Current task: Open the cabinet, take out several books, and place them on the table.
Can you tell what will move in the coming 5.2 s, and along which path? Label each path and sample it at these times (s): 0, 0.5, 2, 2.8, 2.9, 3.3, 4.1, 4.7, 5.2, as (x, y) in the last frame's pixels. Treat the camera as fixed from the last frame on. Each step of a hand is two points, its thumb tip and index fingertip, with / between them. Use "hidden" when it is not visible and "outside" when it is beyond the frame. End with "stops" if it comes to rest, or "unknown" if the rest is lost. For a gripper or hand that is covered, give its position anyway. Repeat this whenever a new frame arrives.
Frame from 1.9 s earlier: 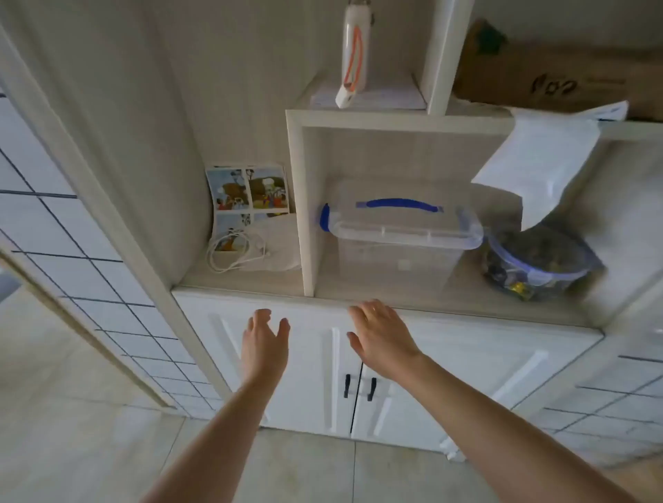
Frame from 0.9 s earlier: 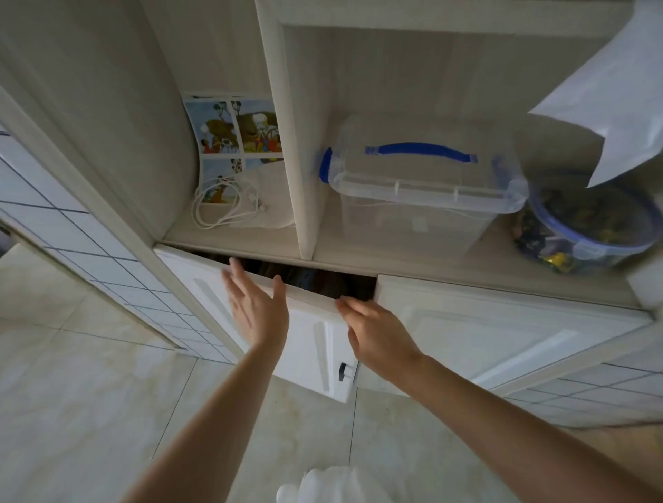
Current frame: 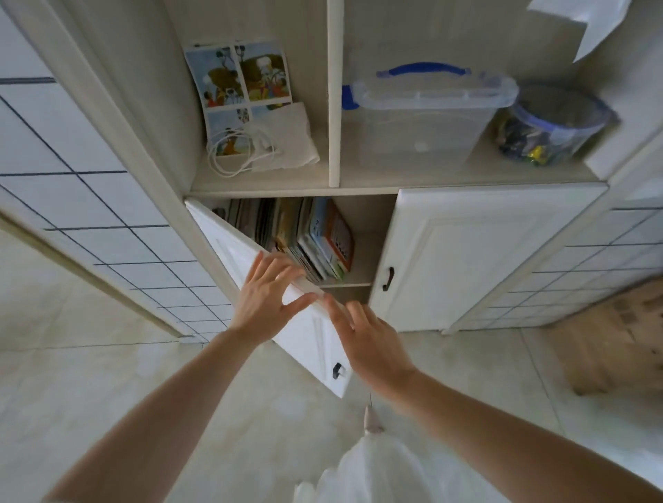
white cabinet door with black handle: (285, 311) (221, 347) (220, 265) stops
stack of books with orange and blue covers: (331, 236) (331, 236) (331, 236) (325, 239) (324, 239) (330, 239) (324, 251) (325, 260) (320, 289)
left hand: (317, 291)/(300, 274) (215, 330)/(196, 289) (280, 270)/(280, 250) (325, 261)/(306, 242) (325, 263)/(309, 243) (335, 267)/(322, 248) (334, 266)/(313, 259) (334, 272)/(316, 269) (322, 303)/(298, 283)
right hand: (353, 336)/(335, 297) (188, 423)/(222, 385) (330, 264)/(329, 265) (297, 223)/(313, 226) (293, 225)/(312, 229) (321, 240)/(327, 234) (307, 261)/(317, 249) (309, 250)/(305, 235) (332, 276)/(322, 240)

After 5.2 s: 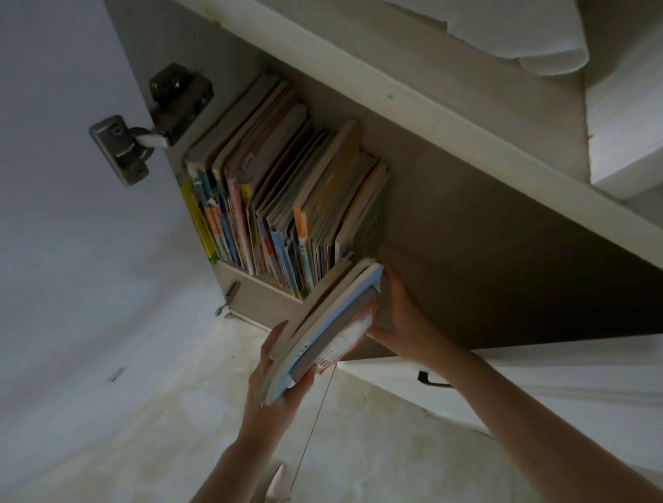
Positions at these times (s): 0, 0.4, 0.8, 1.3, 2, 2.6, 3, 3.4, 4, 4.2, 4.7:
stack of books with orange and blue covers: (323, 330) (335, 340) (328, 428) hidden hidden hidden hidden hidden hidden hidden hidden
left hand: (317, 370)/(294, 323) (320, 376)/(296, 329) (304, 498)/(271, 411) unknown
right hand: (359, 330)/(375, 255) (362, 333)/(368, 278) (381, 417)/(386, 336) unknown

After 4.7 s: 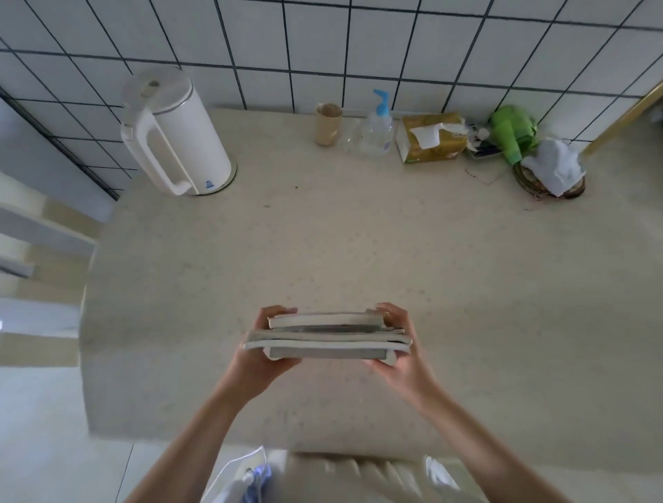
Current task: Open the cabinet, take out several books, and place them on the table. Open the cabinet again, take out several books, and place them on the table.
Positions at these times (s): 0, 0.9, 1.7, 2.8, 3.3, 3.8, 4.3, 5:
stack of books with orange and blue covers: (328, 337) (322, 239) (317, 244) (344, 295) hidden hidden hidden hidden
left hand: (303, 358)/(292, 312) (300, 258)/(285, 243) (294, 257)/(280, 249) outside outside unknown
right hand: (364, 354)/(378, 305) (350, 246)/(365, 239) (363, 248)/(367, 243) outside outside unknown

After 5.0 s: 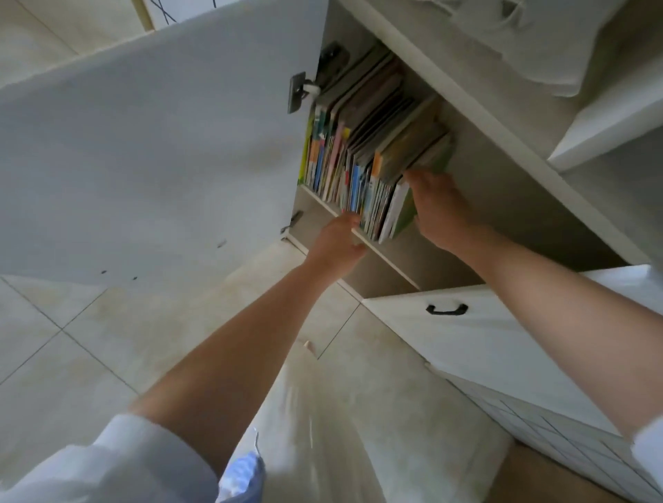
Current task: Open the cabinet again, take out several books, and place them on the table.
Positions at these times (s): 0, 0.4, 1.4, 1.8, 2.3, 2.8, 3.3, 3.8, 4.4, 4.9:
stack of books with green cover: (404, 197) (403, 193) (417, 194) (425, 187) (426, 181) (390, 224) (367, 225) (356, 230) (328, 298) (250, 404)
left hand: (364, 246)/(361, 217) (381, 212)/(375, 183) (395, 224)/(377, 192) (411, 226)/(393, 197) (407, 213)/(388, 194) (386, 259)/(362, 229) (357, 251)/(342, 225) (341, 255)/(331, 223) (292, 301)/(261, 270) outside/(86, 447)
right hand: (422, 209)/(408, 167) (408, 205)/(396, 161) (415, 213)/(404, 153) (414, 212)/(404, 154) (432, 190)/(409, 170) (390, 243)/(373, 211) (400, 230)/(408, 160) (388, 227)/(386, 189) (359, 262)/(375, 209) (243, 441)/(252, 354)

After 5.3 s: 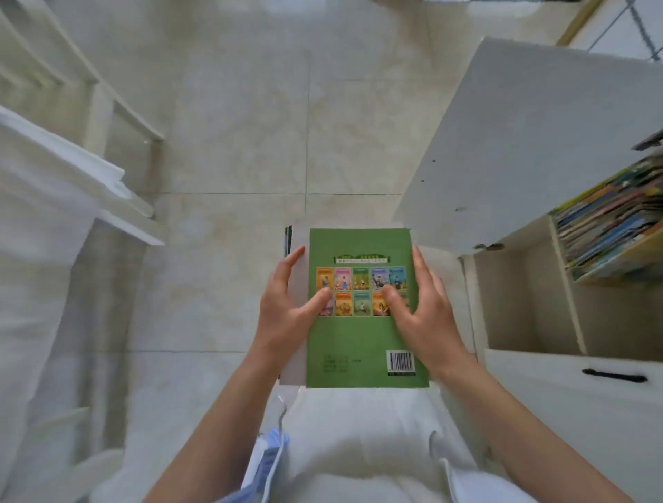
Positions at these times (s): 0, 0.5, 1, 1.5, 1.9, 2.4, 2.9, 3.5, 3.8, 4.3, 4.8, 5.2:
stack of books with green cover: (357, 307) (175, 330) outside outside outside outside outside outside outside outside outside outside
left hand: (332, 289)/(303, 246) (79, 345)/(41, 327) outside outside outside outside outside outside outside outside outside outside
right hand: (384, 283)/(413, 241) (127, 310)/(137, 246) outside outside outside outside outside outside outside outside outside outside

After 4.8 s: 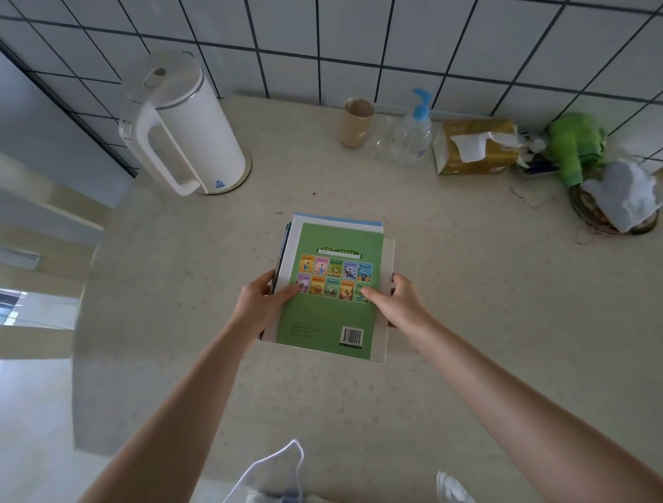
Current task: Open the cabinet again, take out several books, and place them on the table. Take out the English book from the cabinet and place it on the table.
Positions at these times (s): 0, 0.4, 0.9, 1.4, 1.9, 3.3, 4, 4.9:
left hand: (298, 286)/(292, 273) (295, 285)/(286, 275) (326, 326)/(324, 298) (459, 456)/(475, 433) outside unknown
right hand: (360, 286)/(372, 280) (365, 283)/(388, 273) (426, 349)/(443, 319) outside/(533, 478) outside unknown

